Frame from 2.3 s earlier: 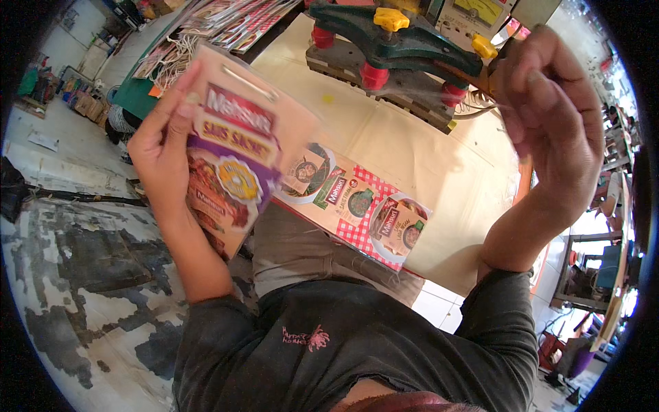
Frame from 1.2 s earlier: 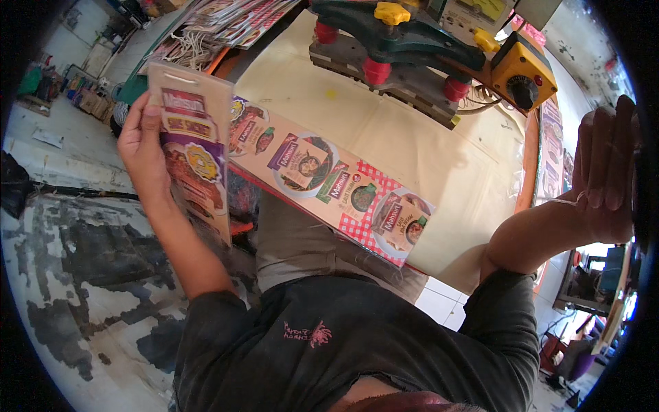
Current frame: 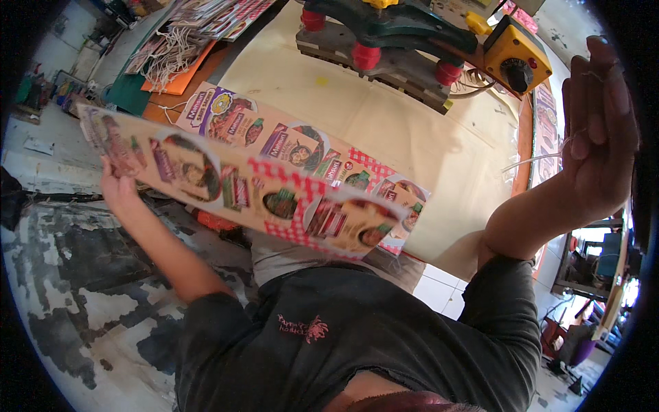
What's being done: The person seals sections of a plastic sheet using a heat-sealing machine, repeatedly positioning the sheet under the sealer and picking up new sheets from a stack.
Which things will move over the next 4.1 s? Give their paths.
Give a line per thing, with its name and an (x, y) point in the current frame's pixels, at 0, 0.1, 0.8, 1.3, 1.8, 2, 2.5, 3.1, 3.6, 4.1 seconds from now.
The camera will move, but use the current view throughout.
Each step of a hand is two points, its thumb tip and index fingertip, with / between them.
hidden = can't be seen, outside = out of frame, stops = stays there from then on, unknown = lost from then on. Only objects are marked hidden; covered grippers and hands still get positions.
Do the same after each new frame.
printed Mahsuri plastic hanger sheet: (221, 185) (251, 162) (308, 184) (306, 180) (314, 152) (320, 149) (319, 152) (306, 145) stops
thin clear plastic offcut strip: (535, 159) (532, 154) (520, 152) (513, 147) (502, 149) (496, 151) (420, 118) (374, 156) (345, 181) (281, 188)
left hand: (105, 158)/(112, 151) (128, 158)/(132, 150) (194, 137)/(182, 126) (194, 145)/(177, 139) (207, 137)/(187, 120) (214, 135)/(203, 117) (214, 135)/(213, 118) (226, 133)/(211, 117) (350, 198)/(351, 176) (255, 161)/(252, 168)

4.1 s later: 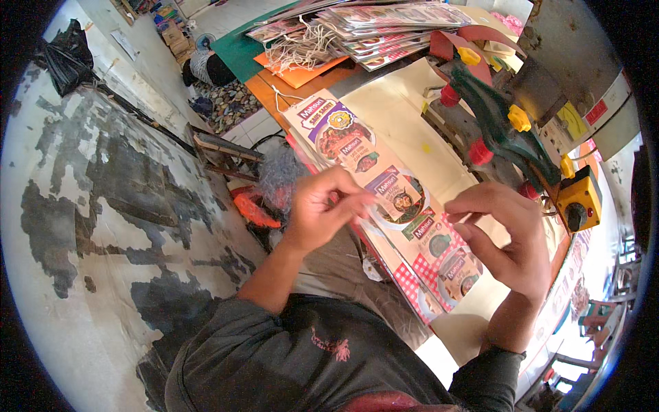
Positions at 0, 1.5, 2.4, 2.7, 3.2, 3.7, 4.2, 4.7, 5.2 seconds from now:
left hand: (368, 194)/(362, 198) (392, 372)/(382, 365) (396, 362)/(387, 355) (378, 358)/(372, 352) (384, 354)/(373, 349) (382, 349)/(366, 350) (383, 352)/(366, 346) (405, 279)/(396, 270) (402, 191)/(392, 192)
right hand: (466, 231)/(458, 207) (402, 192)/(411, 191) (401, 194)/(408, 194) (400, 192)/(409, 193) (400, 192)/(408, 193) (401, 192)/(408, 193) (402, 191)/(411, 192) (404, 190)/(413, 191) (408, 193)/(412, 190)

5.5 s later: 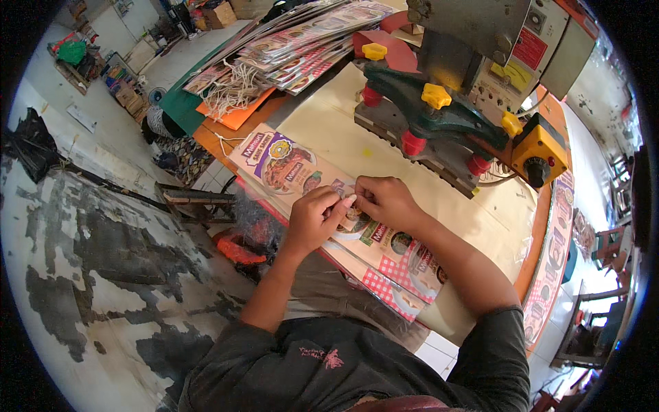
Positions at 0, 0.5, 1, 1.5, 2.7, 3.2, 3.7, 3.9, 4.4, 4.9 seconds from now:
printed Mahsuri plastic hanger sheet: hidden (310, 30) (310, 30) (308, 31) (294, 42) (292, 41) (291, 40) (290, 41) (285, 37) (265, 24)
left hand: (347, 199)/(338, 207) (256, 62)/(264, 67) (258, 53)/(259, 58) (261, 50)/(261, 57) (191, 95)/(200, 94) (196, 92)/(211, 89) (214, 84)/(223, 80) (213, 83)/(220, 84) (207, 76)/(217, 75) (203, 84)/(213, 76)

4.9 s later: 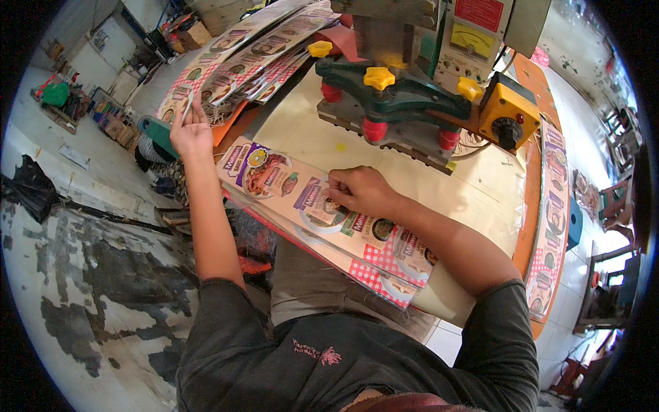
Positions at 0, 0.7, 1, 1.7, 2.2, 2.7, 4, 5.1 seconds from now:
printed Mahsuri plastic hanger sheet: (221, 44) (226, 42) (214, 44) (119, 72) (161, 127) (245, 251) (278, 214) (283, 220)
printed Mahsuri plastic hanger sheet: (270, 45) (273, 44) (277, 113) stops
left hand: (177, 109)/(187, 100) (192, 98)/(199, 89) (186, 99)/(194, 88) (134, 183)/(137, 161) (165, 234)/(166, 220) (158, 228)/(162, 215) (250, 92)/(251, 54) (253, 161)/(260, 124)
right hand: (332, 196)/(340, 190) (332, 195)/(339, 189) (332, 194)/(340, 189) (326, 195)/(336, 191) (327, 196)/(338, 192) (328, 195)/(340, 191) (329, 195)/(336, 185) (385, 234)/(382, 222)

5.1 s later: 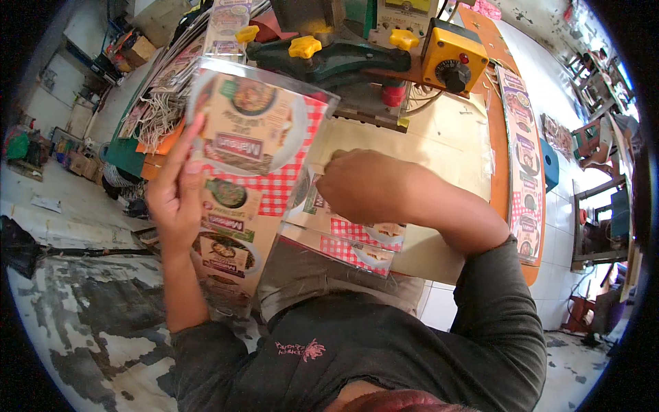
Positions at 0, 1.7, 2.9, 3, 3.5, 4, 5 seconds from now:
printed Mahsuri plastic hanger sheet: (235, 211) (297, 224) stops
left hand: (195, 158)/(195, 120) (297, 157)/(307, 136) stops
right hand: (347, 204)/(343, 193) (357, 195)/(350, 186) (354, 183)/(357, 184) (354, 183)/(356, 183) (355, 181)/(358, 181) (355, 182)/(357, 182) (357, 192)/(353, 187)

